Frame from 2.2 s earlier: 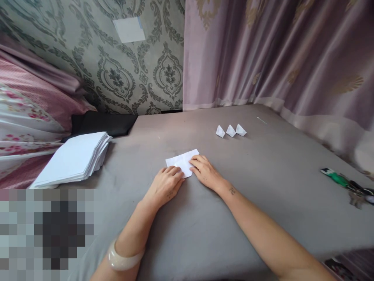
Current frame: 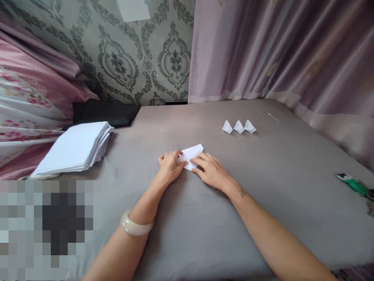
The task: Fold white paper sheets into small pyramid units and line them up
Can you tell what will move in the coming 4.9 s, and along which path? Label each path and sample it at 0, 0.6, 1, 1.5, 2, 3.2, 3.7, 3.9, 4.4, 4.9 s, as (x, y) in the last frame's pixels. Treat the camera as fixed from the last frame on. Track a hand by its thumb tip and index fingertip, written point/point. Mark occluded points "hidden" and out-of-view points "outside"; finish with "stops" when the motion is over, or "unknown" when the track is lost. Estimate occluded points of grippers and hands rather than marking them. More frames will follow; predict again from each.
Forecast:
left hand: (185, 161)/(183, 155) (177, 156)/(167, 148) (181, 159)/(182, 162) (180, 159)/(182, 160) (190, 164)/(194, 164) (190, 166)/(192, 166) (187, 164)/(189, 158) (187, 163)/(186, 147) (186, 159)/(188, 154) (182, 158)/(185, 157)
right hand: (193, 170)/(190, 164) (195, 169)/(187, 164) (193, 170)/(187, 163) (191, 170)/(188, 162) (193, 169)/(190, 166) (202, 157)/(197, 149) (202, 158)/(197, 159) (202, 159)/(197, 160) (194, 158)/(195, 154) (196, 160)/(195, 157)

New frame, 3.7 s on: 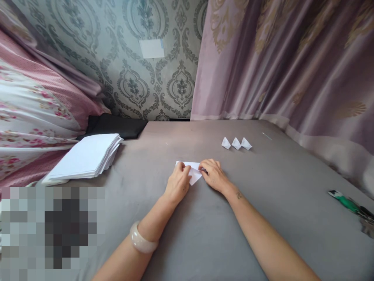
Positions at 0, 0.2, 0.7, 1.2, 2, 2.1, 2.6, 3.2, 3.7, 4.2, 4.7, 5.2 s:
left hand: (189, 176)/(191, 170) (189, 175)/(189, 159) (188, 171)/(190, 166) (185, 169)/(187, 169) (176, 171)/(183, 171) (173, 171)/(181, 172) (184, 167)/(181, 170) (183, 167)/(185, 169) (179, 167)/(177, 164) (182, 164)/(178, 165) (185, 166)/(184, 164) (182, 164)/(181, 166)
right hand: (203, 171)/(199, 171) (203, 171)/(198, 172) (196, 170)/(197, 167) (198, 172)/(196, 169) (209, 174)/(201, 173) (209, 174)/(201, 173) (198, 173)/(196, 167) (197, 174)/(197, 170) (206, 169)/(206, 168) (206, 168)/(209, 156) (207, 166)/(206, 159) (209, 166)/(206, 166)

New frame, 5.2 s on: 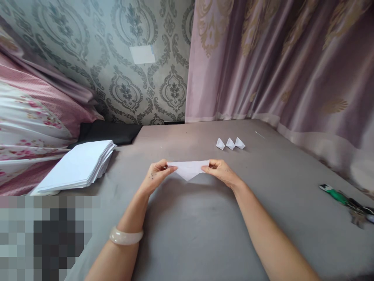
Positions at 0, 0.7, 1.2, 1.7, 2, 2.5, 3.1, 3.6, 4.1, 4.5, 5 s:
left hand: (176, 168)/(175, 170) (175, 174)/(176, 176) (175, 172)/(172, 175) (173, 171)/(170, 176) (172, 171)/(170, 176) (172, 172)/(170, 176) (174, 177)/(180, 179) (182, 185)/(184, 176) (179, 186)/(180, 176) (177, 183)/(181, 178) (183, 173)/(182, 171)
right hand: (202, 168)/(200, 168) (204, 173)/(200, 175) (202, 170)/(203, 175) (203, 170)/(205, 175) (203, 170)/(205, 175) (203, 170)/(205, 174) (203, 175)/(196, 177) (189, 185)/(184, 174) (192, 180)/(196, 175) (204, 182)/(202, 181) (212, 168)/(207, 166)

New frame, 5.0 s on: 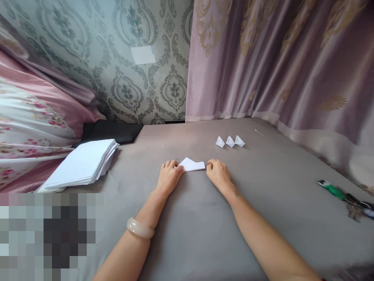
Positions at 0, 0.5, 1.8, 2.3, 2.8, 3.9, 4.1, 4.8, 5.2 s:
white paper sheet being folded: (190, 165) (193, 162) (178, 167) (173, 170) (175, 167) (182, 171) (181, 173) (175, 178) (177, 174)
left hand: (184, 170)/(183, 168) (185, 165)/(187, 169) (174, 159)/(175, 152) (171, 158)/(172, 151) (173, 160)/(174, 151) (178, 161)/(178, 154) (178, 160)/(179, 156) (171, 157)/(175, 155) (170, 156)/(174, 154)
right hand: (212, 165)/(207, 163) (198, 157)/(196, 155) (183, 167)/(175, 155) (178, 164)/(173, 153) (177, 158)/(174, 152) (179, 155)/(177, 157) (179, 155)/(174, 156) (174, 159)/(176, 169) (172, 162)/(173, 157)

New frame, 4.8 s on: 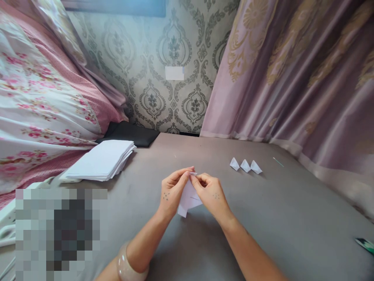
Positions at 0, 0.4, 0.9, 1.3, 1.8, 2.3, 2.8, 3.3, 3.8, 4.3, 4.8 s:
white paper sheet being folded: (189, 196) (192, 192) (192, 193) (190, 193) (187, 195) (187, 194) (193, 196) (192, 198) (194, 202) stops
left hand: (190, 173)/(193, 172) (188, 172)/(191, 170) (190, 173)/(192, 174) (188, 173)/(189, 174) (187, 172)/(187, 174) (188, 173)/(191, 173) (191, 174)/(190, 174) (193, 177)/(192, 177) (195, 178)/(192, 179) stops
right hand: (192, 176)/(190, 185) (189, 179)/(189, 173) (189, 178)/(188, 173) (190, 180)/(187, 169) (191, 181)/(185, 168) (193, 185)/(187, 167) (201, 170)/(192, 171) (194, 176)/(191, 178) (192, 180)/(191, 182) (193, 182)/(192, 183) (195, 185)/(195, 185)

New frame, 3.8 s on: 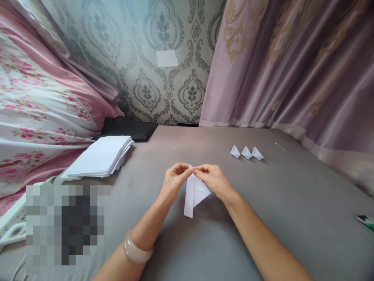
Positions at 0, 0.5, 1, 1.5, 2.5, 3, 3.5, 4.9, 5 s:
white paper sheet being folded: (195, 191) (196, 193) (196, 192) (206, 184) (198, 176) (193, 176) (188, 176) (193, 179) (193, 179)
left hand: (194, 168)/(192, 169) (192, 168)/(191, 171) (194, 168)/(193, 171) (195, 175)/(199, 165) (197, 172)/(197, 178) (186, 164)/(189, 164) (184, 163)/(187, 162) (193, 168)/(193, 160) (193, 168)/(193, 160)
right hand: (191, 170)/(191, 172) (192, 172)/(191, 174) (195, 175)/(195, 176) (201, 169)/(201, 170) (200, 163)/(204, 163) (196, 168)/(196, 169) (194, 174)/(187, 163) (198, 167)/(195, 160) (198, 167)/(194, 159)

